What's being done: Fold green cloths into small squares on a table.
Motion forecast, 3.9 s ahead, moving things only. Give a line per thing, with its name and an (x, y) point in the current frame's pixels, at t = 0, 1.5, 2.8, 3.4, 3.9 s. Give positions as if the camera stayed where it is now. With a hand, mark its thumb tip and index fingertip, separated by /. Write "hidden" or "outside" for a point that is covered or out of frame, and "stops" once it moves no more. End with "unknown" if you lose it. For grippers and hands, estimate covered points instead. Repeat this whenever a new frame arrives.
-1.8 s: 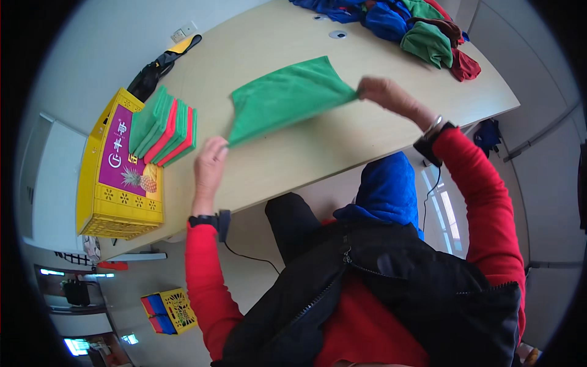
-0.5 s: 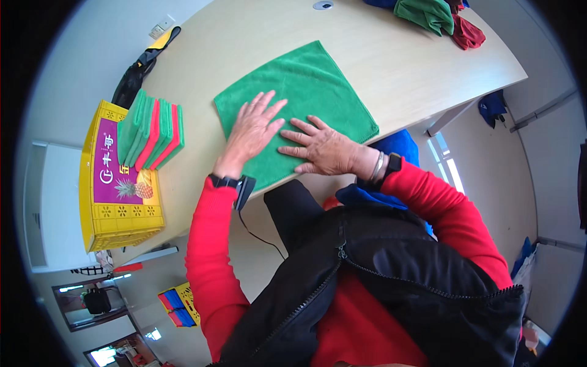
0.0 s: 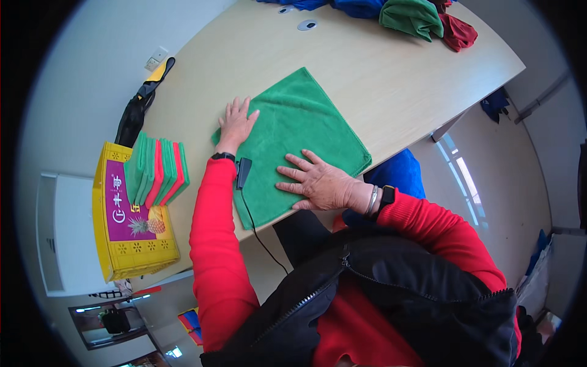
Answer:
green cloth: (288, 145) (298, 137) (269, 174) (271, 202) (268, 167)
left hand: (262, 114)/(253, 97) (293, 102)/(289, 85) (260, 242)/(243, 221) (247, 262)/(246, 255) (216, 185)/(218, 183)

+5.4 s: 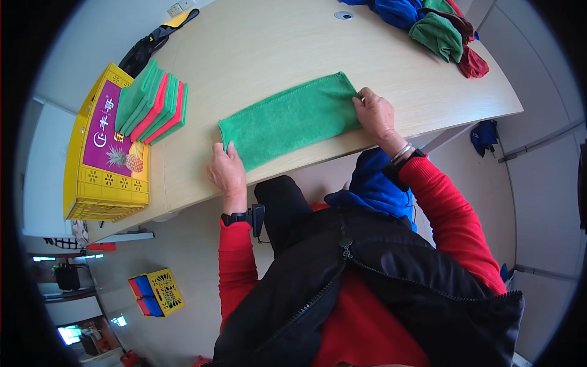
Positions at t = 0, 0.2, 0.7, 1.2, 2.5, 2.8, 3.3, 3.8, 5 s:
green cloth: (292, 120) (291, 123) (295, 128) (297, 128) (296, 128) (300, 128) (299, 130) (298, 132) (264, 179)
left hand: (230, 145)/(223, 149) (230, 147)/(220, 147) (230, 154)/(217, 148) (278, 142)/(268, 125) (297, 172)/(295, 157) (285, 170)/(279, 158) (271, 172)/(267, 162) (269, 174)/(268, 167) (219, 201)/(205, 198)
right hand: (354, 98)/(360, 98) (354, 100)/(360, 100) (358, 107)/(364, 104) (301, 127)/(298, 105) (292, 133)/(286, 111) stops

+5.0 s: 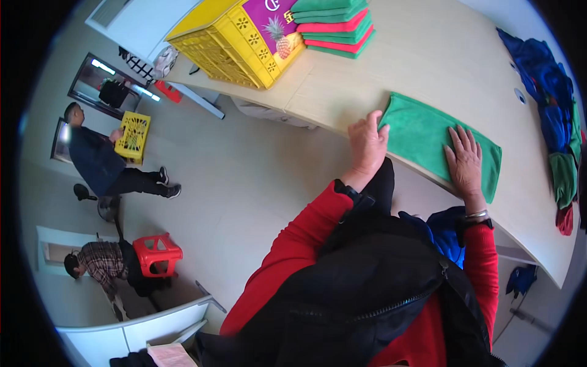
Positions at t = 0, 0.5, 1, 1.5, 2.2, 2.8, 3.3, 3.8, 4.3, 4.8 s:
green cloth: (438, 142) (468, 130) (474, 131) (475, 131) (471, 129) (465, 128) (460, 126) stops
left hand: (384, 126)/(377, 112) (444, 118)/(443, 97) unknown
right hand: (446, 147)/(452, 127) (455, 129)/(462, 110) (500, 139)/(511, 130) (475, 133)/(482, 118) (502, 150)/(512, 138) (492, 138)/(500, 125) stops

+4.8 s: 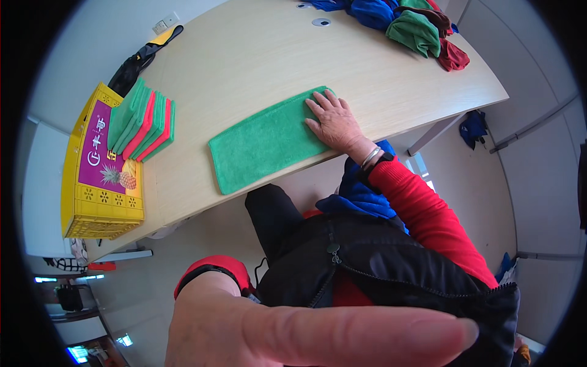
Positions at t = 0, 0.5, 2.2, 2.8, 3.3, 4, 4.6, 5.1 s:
green cloth: (275, 139) (275, 139) (275, 139) (275, 139) (277, 142) (276, 138) (267, 130) (302, 117)
left hand: outside/(177, 364) outside/(184, 358) (127, 303)/(151, 293) (190, 172)/(200, 183) (253, 154)/(240, 136) (229, 150)/(223, 153) (215, 115)/(220, 109) (311, 98)/(305, 102)

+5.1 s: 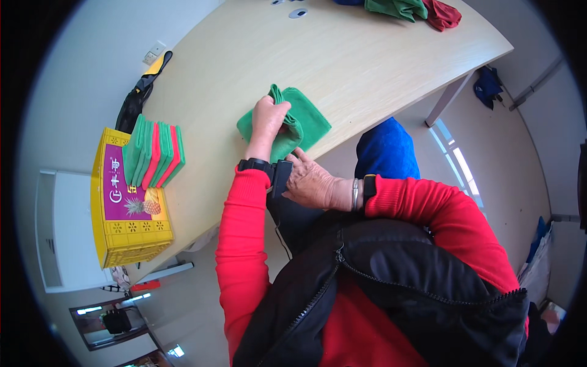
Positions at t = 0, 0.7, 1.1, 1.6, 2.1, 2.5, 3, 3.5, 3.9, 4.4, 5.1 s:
green cloth: (286, 124) (293, 117) (281, 124) (277, 129) (270, 140) (272, 142) (276, 136) (278, 134) (277, 137) (275, 142) (272, 139)
left hand: (287, 104)/(283, 109) (265, 121)/(255, 117) (274, 140)/(261, 122) (272, 140)/(255, 121) (274, 154)/(256, 136) (277, 169)/(268, 154) (274, 163)/(269, 149) (269, 171)/(263, 152) (270, 132)/(255, 116) (272, 171)/(255, 153) (272, 172)/(261, 162)
right hand: (293, 195)/(291, 177) (296, 183)/(283, 159) (293, 194)/(281, 174) (266, 129)/(265, 109) (268, 133)/(267, 112) (269, 134)/(267, 111) (271, 132)/(269, 109) (272, 131)/(270, 108) (268, 132)/(266, 111) (270, 136)/(266, 112) (292, 158)/(275, 146)

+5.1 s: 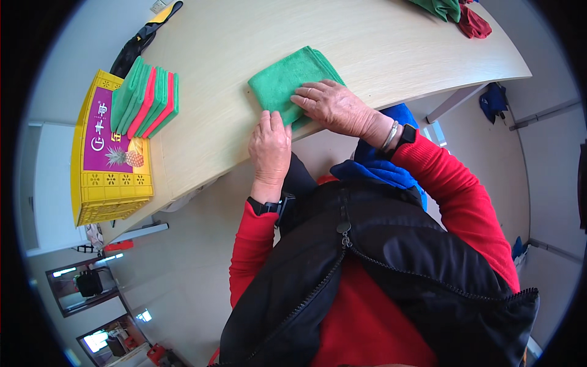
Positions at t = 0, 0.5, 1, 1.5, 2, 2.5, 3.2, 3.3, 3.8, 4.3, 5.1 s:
green cloth: (296, 87) (294, 86) (296, 87) (303, 84) (302, 87) (300, 85) (304, 84) (303, 86) (267, 94) stops
left hand: (284, 127)/(274, 113) (279, 127)/(276, 116) (279, 132)/(274, 113) (286, 133)/(280, 112) (274, 117)/(266, 101) (286, 74)/(267, 59) (296, 107)/(282, 89) (280, 111)/(271, 95) unknown
right hand: (312, 114)/(295, 97) (330, 96)/(315, 79) (343, 89)/(325, 72) (278, 100)/(278, 73) (299, 83)/(302, 57) (301, 79)/(304, 54) (308, 78)/(309, 54) (310, 78)/(309, 53) unknown

